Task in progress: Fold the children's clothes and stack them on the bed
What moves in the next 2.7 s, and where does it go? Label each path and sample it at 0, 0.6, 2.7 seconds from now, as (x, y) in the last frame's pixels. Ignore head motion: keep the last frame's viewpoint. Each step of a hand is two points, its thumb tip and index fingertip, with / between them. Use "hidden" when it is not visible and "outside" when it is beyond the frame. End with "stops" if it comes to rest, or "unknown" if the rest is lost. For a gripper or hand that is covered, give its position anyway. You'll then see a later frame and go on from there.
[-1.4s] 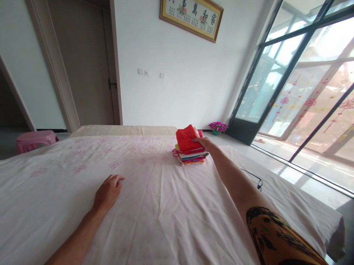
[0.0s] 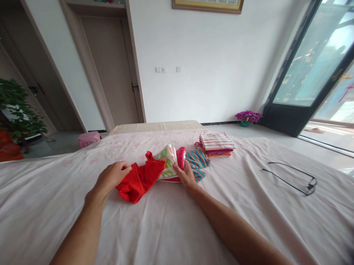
bright red garment: (139, 179) hidden (74, 183)

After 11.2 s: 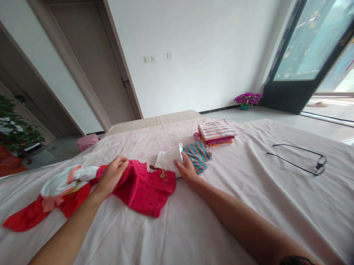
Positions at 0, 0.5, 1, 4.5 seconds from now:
pink cartoon-print shirt: (143, 187) (131, 181) hidden (70, 206)
plain white garment: (170, 160) (170, 161) (168, 163) (91, 174)
teal and orange striped garment: (197, 155) (197, 155) (197, 155) (187, 160)
left hand: (129, 163)/(130, 164) (106, 151)/(106, 152) unknown

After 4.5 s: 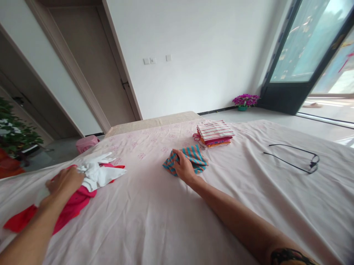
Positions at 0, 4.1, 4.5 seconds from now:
teal and orange striped garment: (187, 160) (80, 160) (80, 160)
white garment with red stripes: (215, 130) (213, 127) (204, 123)
left hand: (86, 166)/(81, 168) (116, 173)/(118, 165) (117, 175)/(120, 169)
right hand: (176, 164)/(170, 152) (206, 136)/(205, 131) (211, 115)/(207, 122)

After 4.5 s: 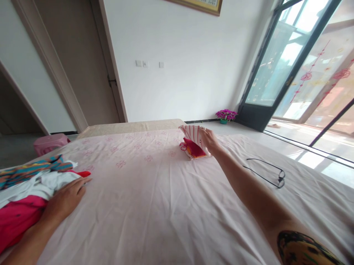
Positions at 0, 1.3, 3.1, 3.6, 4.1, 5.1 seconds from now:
white garment with red stripes: (193, 135) (182, 179) (154, 192) hidden hidden (8, 195)
dark red garment: (195, 149) (195, 149) (195, 149) (195, 149) (208, 146) (148, 198)
left hand: (85, 188)/(90, 180) (87, 186)/(93, 178) (129, 159)/(128, 162) unknown
right hand: (200, 127)/(195, 133) (185, 162)/(183, 165) (193, 159)/(191, 154) (196, 159)/(195, 152) (191, 149)/(193, 147) (153, 179)/(150, 186)

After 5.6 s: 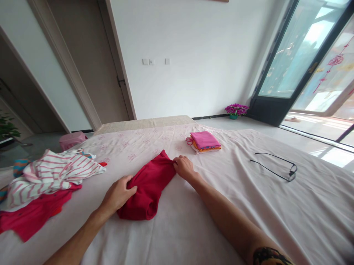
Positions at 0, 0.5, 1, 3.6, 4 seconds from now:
dark red garment: (147, 187) (144, 171) (142, 172) (53, 161) (50, 165)
pink garment with straps: (205, 139) (205, 139) (205, 139) (192, 134) (171, 176)
left hand: (135, 185)/(136, 179) (133, 185)/(130, 188) (130, 174)/(130, 174) (86, 160)/(82, 152) (135, 164)/(137, 162)
right hand: (175, 163)/(173, 164) (186, 159)/(180, 155) (173, 168)/(169, 167) (199, 131)/(199, 135) (189, 159)/(185, 154)

